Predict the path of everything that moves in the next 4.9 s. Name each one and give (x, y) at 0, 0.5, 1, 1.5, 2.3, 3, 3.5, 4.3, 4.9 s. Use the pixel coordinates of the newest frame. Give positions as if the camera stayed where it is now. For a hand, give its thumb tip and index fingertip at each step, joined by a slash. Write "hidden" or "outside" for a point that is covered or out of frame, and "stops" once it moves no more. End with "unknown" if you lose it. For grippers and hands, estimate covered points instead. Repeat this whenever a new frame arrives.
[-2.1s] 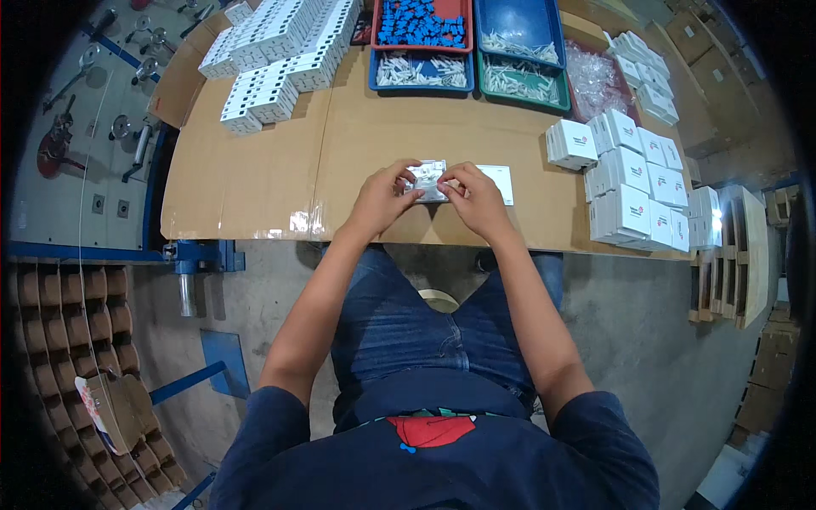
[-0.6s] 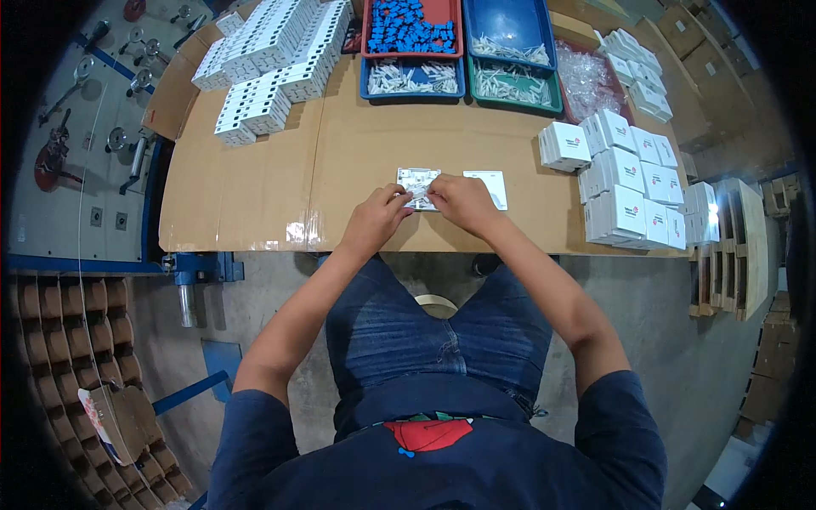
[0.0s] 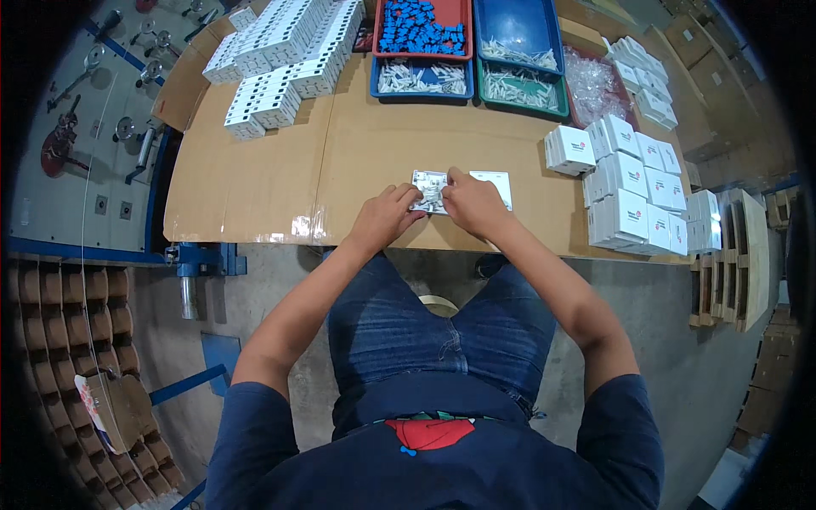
white square plastic box base: (431, 191) (433, 194) (434, 196) (435, 196) (422, 207) (434, 220) (422, 224) (423, 226) (433, 224)
white square lid with logo: (492, 190) (492, 190) (492, 190) (492, 190) (494, 186) (488, 204) (443, 225) stops
left hand: (421, 215)/(418, 199) (425, 219)/(417, 207) (432, 219)/(417, 176) (439, 209)/(420, 172) (387, 192)/(424, 180) (396, 198)/(441, 189) (405, 201)/(444, 201) (409, 203)/(448, 205) (433, 218)/(442, 211)
right hand: (448, 203)/(453, 201) (452, 199)/(452, 201) (455, 202)/(451, 193) (460, 198)/(459, 190) (492, 192)/(501, 189) (520, 182)/(479, 166) (437, 258)/(439, 194) (434, 261)/(433, 192) (439, 253)/(443, 186)

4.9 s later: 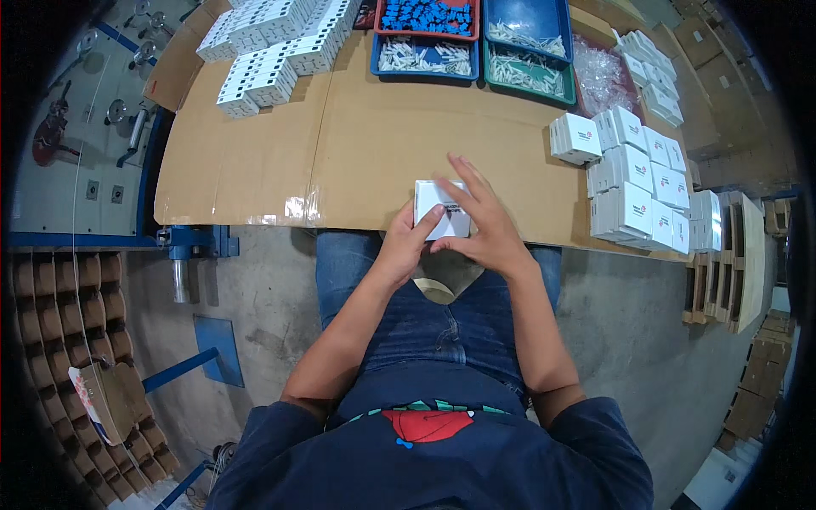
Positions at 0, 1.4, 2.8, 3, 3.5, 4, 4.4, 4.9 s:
white square plastic box base: (433, 209) (443, 232) (443, 230) (441, 228) (441, 227) (449, 215) stops
white square lid with logo: (442, 209) (451, 230) (451, 229) (450, 228) (451, 229) stops
left hand: (434, 203)/(443, 196) (420, 203)/(455, 202) (422, 201)/(457, 200) (421, 201)/(455, 198) (432, 210)/(447, 199) (435, 240)/(439, 212) stops
right hand: (439, 239)/(447, 170) (440, 265)/(447, 191) (440, 266)/(446, 191) (441, 266)/(446, 189) (443, 267)/(445, 187) (454, 254)/(452, 226) (459, 237)/(465, 197) (464, 234)/(470, 207)

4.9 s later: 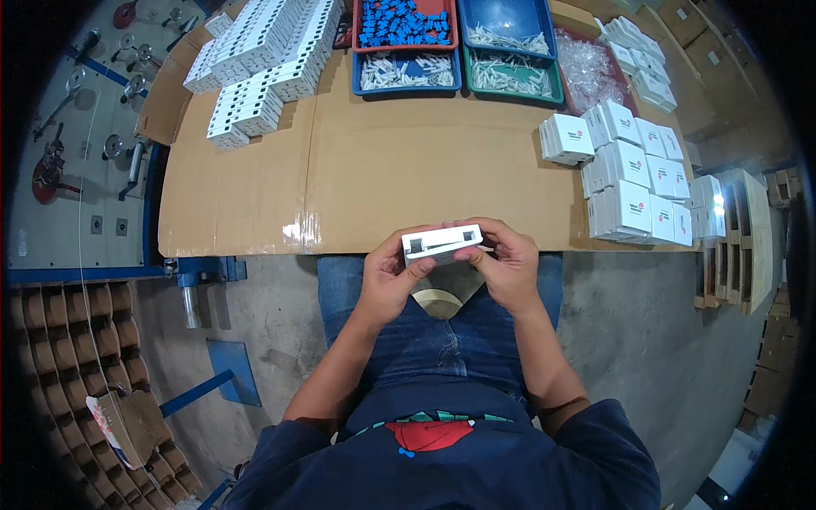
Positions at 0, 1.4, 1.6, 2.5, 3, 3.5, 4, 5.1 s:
white square plastic box base: (441, 237) (441, 240) (443, 224) (431, 242) (427, 244) (434, 246) (417, 234) (405, 195)
white square lid with logo: (445, 254) (441, 254) (440, 247) (437, 243) (438, 242) (449, 239) (485, 185) (471, 183)
left hand: (432, 262)/(433, 229) (426, 259)/(427, 233) (412, 232)/(429, 212) (411, 226)/(445, 219) (412, 230)/(443, 223) (416, 232)/(447, 223) (384, 215)/(425, 200) (380, 183)/(413, 169)
right hand: (454, 253)/(458, 225) (450, 256)/(459, 233) (454, 237)/(458, 220) (420, 274)/(424, 219) (425, 272)/(426, 223) (438, 271)/(434, 222) (467, 200)/(481, 160) (454, 17)/(448, 12)

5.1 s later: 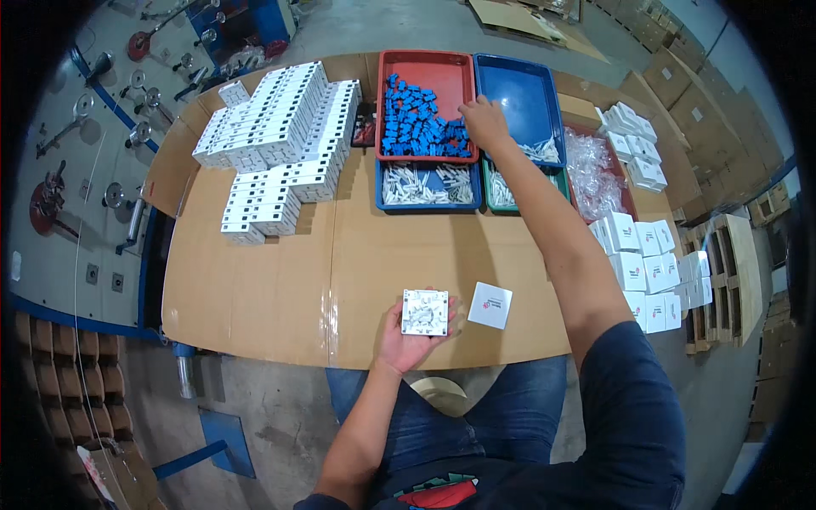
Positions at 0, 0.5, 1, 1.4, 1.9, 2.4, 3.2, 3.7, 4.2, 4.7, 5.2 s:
white square plastic box base: (425, 312) (425, 311) (413, 304) (457, 334) (466, 353) (463, 355) (459, 359) (463, 367) (434, 346) (454, 350) (452, 345)
white square lid with logo: (490, 305) (490, 305) (490, 305) (490, 305) (490, 305) (490, 305) (490, 305) (490, 305) (493, 294) (487, 354) (470, 359)
small blue connector: hidden (456, 113) (510, 274) (495, 337) (476, 366) (467, 365) (465, 362) (466, 364) (428, 345) (459, 340) hidden
left hand: (401, 300)/(432, 287) (400, 298)/(431, 286) (396, 302)/(424, 287) (435, 342)/(468, 321) (446, 359)/(481, 346) (443, 358)/(475, 347) (445, 358)/(476, 348) (451, 359)/(480, 348) (419, 344)/(454, 330) (444, 340)/(483, 336) (436, 341)/(473, 334)
right hand: (467, 119)/(462, 113) (466, 124)/(464, 115) (514, 279)/(528, 279) (485, 345)/(489, 324) (475, 380)/(483, 356) (469, 379)/(472, 354) (472, 374)/(468, 353) (474, 366)/(471, 347) (488, 320)/(491, 283) (487, 381)/(485, 337) (473, 397)/(465, 354)

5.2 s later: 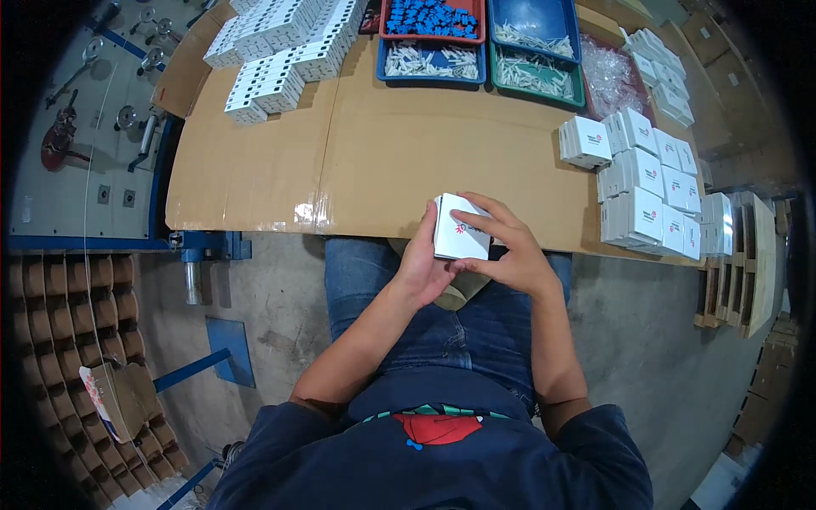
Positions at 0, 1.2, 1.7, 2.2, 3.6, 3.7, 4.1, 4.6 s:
white square plastic box base: (451, 229) (460, 222) (455, 222) (444, 200) (316, 68) stops
white square lid with logo: (463, 228) (462, 241) (460, 236) (456, 206) (316, 75) stops
left hand: (426, 202)/(469, 205) (448, 242)/(451, 218) (450, 236)/(449, 211) (441, 217)/(444, 199) (353, 234)/(361, 241) (352, 235)/(361, 241) (354, 232)/(362, 238) (397, 253)/(387, 255)
right hand: (461, 270)/(454, 214) (477, 244)/(477, 223) (477, 235)/(478, 211) (462, 238)/(488, 199) (344, 78)/(353, 71) (341, 78)/(350, 72) (357, 97)/(359, 93) (496, 159)/(501, 144)

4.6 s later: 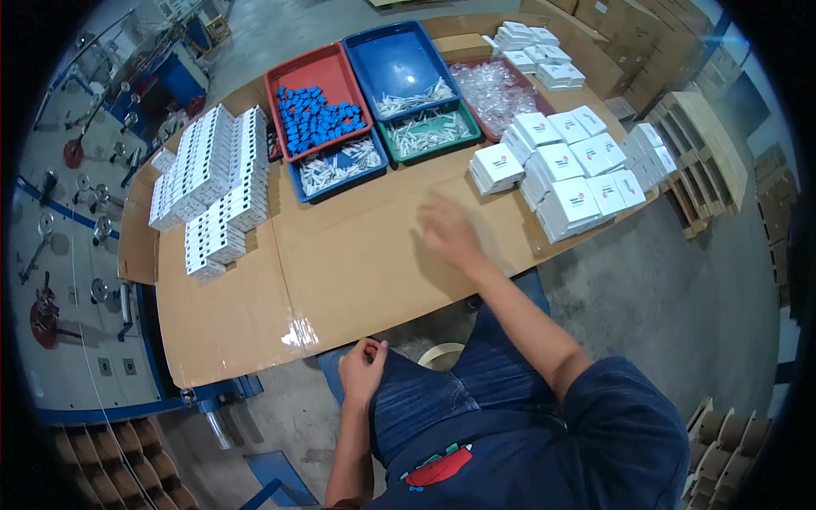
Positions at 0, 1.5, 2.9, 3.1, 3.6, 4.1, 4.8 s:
white square box with logo: (498, 162) (448, 286) (447, 298) (441, 302) (441, 293) (446, 292) (437, 294)
left hand: (383, 343)/(376, 349) (431, 277)/(453, 267) (435, 297)/(437, 276) (443, 303)/(421, 270) (412, 283)/(440, 274) (428, 290)/(451, 278) (406, 290)/(436, 278)
right hand: (426, 228)/(424, 212) (450, 316)/(450, 266) (455, 333)/(434, 281) (474, 312)/(446, 251) (438, 327)/(428, 274) (442, 327)/(429, 279) (438, 328)/(423, 275)

